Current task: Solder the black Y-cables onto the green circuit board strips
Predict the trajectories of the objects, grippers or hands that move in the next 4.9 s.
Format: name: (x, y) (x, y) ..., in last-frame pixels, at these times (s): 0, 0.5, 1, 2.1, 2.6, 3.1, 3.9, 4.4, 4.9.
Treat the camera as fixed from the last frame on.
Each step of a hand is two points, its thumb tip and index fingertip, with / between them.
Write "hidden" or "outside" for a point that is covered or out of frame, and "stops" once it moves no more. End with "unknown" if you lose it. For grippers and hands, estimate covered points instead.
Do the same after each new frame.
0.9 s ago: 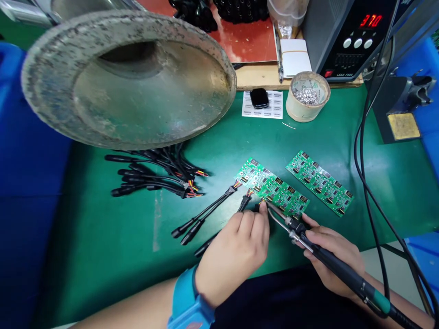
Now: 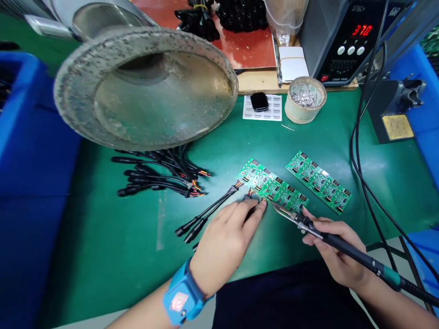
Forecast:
soldering iron: (336, 242) (334, 242) (335, 242) (335, 240) (335, 244) (330, 233) (317, 223) (322, 225) (309, 235)
black Y-cable: hidden hidden hidden hidden (154, 189) (236, 240) (270, 256) (270, 252) (267, 245)
left hand: (254, 219)/(266, 205) (260, 216)/(266, 201) (263, 214)/(266, 201) (183, 203)/(189, 184) (136, 187)/(131, 176) (237, 224)/(237, 218) (286, 237)/(289, 234) (284, 232)/(283, 227) (279, 236)/(288, 236)
right hand: (314, 242)/(315, 231) (313, 240)/(314, 228) (312, 241)/(314, 230) (320, 240)/(322, 231) (319, 240)/(321, 229) (311, 226)/(313, 215) (287, 229)/(292, 201) (287, 224)/(293, 201) (288, 227)/(280, 216)

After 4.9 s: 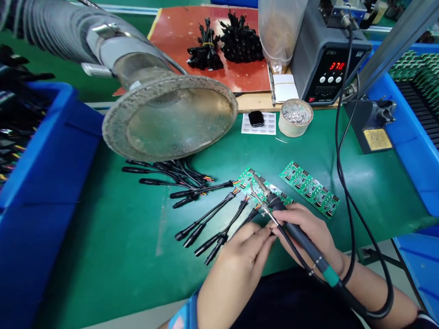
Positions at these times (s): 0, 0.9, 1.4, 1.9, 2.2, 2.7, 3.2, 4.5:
soldering iron: (298, 236) (328, 267) (324, 269) (325, 267) (321, 268) (322, 268) (319, 268) (326, 270)
black Y-cable: (261, 247) (259, 233) (258, 233) (260, 232) (261, 230) (264, 227) stops
left hand: (273, 238)/(281, 239) (266, 230)/(270, 219) (267, 229)/(270, 218) (268, 229)/(270, 217) (267, 230)/(271, 218) (267, 230)/(270, 217) (265, 231)/(266, 217) (267, 226)/(263, 218)
right hand: (281, 230)/(272, 218) (315, 261)/(310, 246) (314, 260)/(306, 249) (315, 260)/(309, 247) (311, 259)/(304, 247) (314, 260)/(307, 247) (310, 260)/(303, 246) (318, 265)/(310, 250)

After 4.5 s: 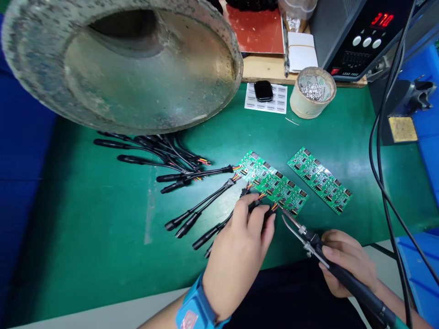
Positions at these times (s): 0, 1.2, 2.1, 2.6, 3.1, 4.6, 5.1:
soldering iron: (338, 271) (336, 270) (342, 239) (320, 235) (330, 275) (331, 274) (339, 275)
black Y-cable: (267, 218) (268, 216) (268, 217) (262, 213) (258, 218) (269, 214) (270, 214)
left hand: (271, 218)/(267, 209) (270, 217)/(267, 208) (270, 217)/(266, 209) (265, 214)/(270, 207) (265, 210)/(272, 207) (267, 214)/(270, 208) (267, 213)/(270, 208)
right hand: (325, 263)/(322, 251) (322, 261)/(323, 248) (323, 236)/(329, 223) (303, 231)/(305, 215) (316, 261)/(316, 255) (318, 262)/(317, 256) (323, 263)/(326, 258)

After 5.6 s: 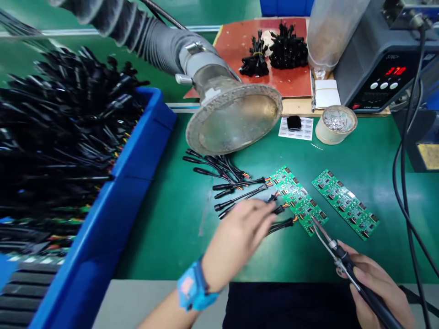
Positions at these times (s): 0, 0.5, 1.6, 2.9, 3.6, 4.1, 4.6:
soldering iron: (364, 291) (364, 286) (375, 283) (352, 243) (358, 262) (369, 308) (364, 313)
black Y-cable: (240, 185) (240, 185) (227, 194) (300, 248) (286, 233) (296, 235) (297, 235)
left hand: (269, 214)/(275, 202) (219, 171)/(228, 166) (240, 206)/(241, 197) (309, 239)/(310, 240) (296, 234)/(294, 228) (298, 241)/(302, 229) (299, 240)/(301, 229)
right hand: (352, 282)/(351, 273) (354, 279)/(355, 271) (354, 269)/(359, 260) (317, 231)/(326, 215) (337, 251)/(341, 243) (357, 295)/(356, 284) (346, 291)/(341, 286)

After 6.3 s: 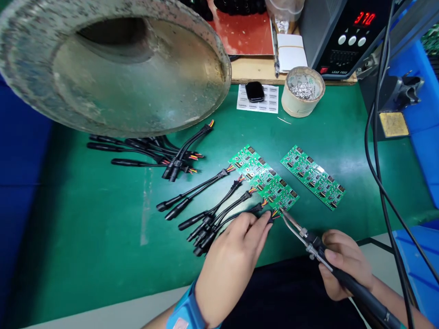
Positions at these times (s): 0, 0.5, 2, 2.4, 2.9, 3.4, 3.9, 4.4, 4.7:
soldering iron: (339, 275) (328, 275) (338, 277) (337, 276) (346, 274) (313, 218) (319, 233) (333, 259) (331, 258)
green circuit board strip with cables: (264, 178) (264, 178) (264, 178) (264, 178) (264, 178) (253, 170) stops
black Y-cable: (268, 220) (269, 220) (267, 223) (267, 224) (267, 224) (258, 211) stops
left hand: (267, 231)/(269, 213) (265, 228)/(269, 213) (268, 224)/(266, 214) (269, 224)/(266, 214) (270, 222)/(266, 214) (260, 215)/(260, 203) (261, 213)/(264, 205) (267, 207)/(264, 205) (267, 206)/(262, 206)
right hand: (327, 261)/(326, 253) (315, 262)/(311, 258) (326, 265)/(322, 259) (325, 264)/(323, 256) (331, 264)/(332, 257) (298, 213)/(301, 195) (303, 223)/(305, 211) (319, 247)/(316, 240) (313, 246)/(307, 246)

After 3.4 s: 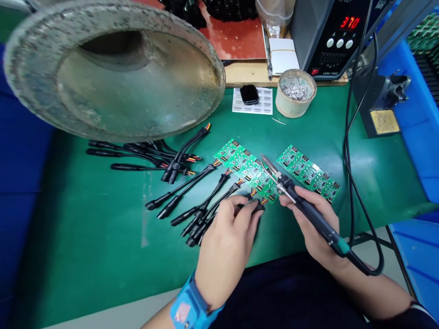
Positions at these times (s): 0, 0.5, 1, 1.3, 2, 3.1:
soldering iron: (309, 214) (315, 227) (329, 252) (327, 252) (323, 254) (327, 260)
left hand: (258, 213)/(257, 202) (258, 211)/(262, 204) (264, 205)/(261, 204) stops
right hand: (294, 209)/(296, 192) (300, 220)/(300, 207) (315, 242)/(311, 234) (310, 242)/(304, 241) (314, 248)/(307, 241) (317, 254)/(310, 246)

